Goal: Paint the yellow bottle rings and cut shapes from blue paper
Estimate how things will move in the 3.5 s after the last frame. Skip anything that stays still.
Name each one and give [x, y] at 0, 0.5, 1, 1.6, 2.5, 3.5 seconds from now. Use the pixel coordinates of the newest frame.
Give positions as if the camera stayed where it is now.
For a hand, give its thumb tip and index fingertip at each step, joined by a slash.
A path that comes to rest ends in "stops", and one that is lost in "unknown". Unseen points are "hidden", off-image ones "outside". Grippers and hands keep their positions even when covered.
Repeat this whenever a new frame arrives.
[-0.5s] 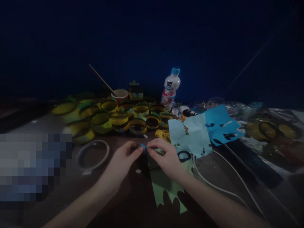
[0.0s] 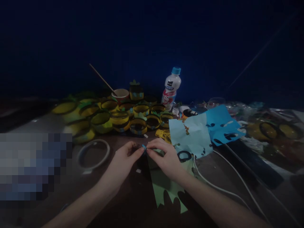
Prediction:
left hand: [145, 147]/[143, 151] [145, 147]/[144, 150] [145, 147]/[143, 151] [145, 147]/[141, 147] [148, 151]/[145, 150] [115, 146]/[116, 146]

